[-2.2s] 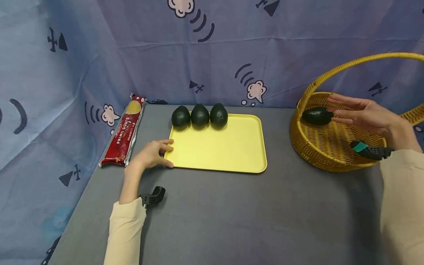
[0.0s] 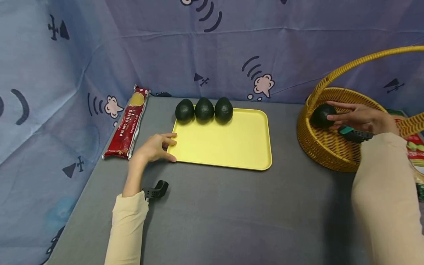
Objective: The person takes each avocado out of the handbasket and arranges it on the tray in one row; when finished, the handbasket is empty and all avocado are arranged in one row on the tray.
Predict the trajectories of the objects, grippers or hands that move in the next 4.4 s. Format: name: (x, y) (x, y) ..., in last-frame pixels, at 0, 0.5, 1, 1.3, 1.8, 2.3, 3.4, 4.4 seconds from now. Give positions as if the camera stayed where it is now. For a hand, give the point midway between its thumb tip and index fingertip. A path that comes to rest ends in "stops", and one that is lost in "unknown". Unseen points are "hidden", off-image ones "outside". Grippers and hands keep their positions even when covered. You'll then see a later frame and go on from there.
dark green avocado: (323, 116) (328, 113) (331, 113) (333, 115) (332, 118) (282, 120) (250, 112) hidden
right hand: (334, 110) (340, 107) (342, 107) (345, 110) (345, 115) (292, 117) (260, 109) unknown

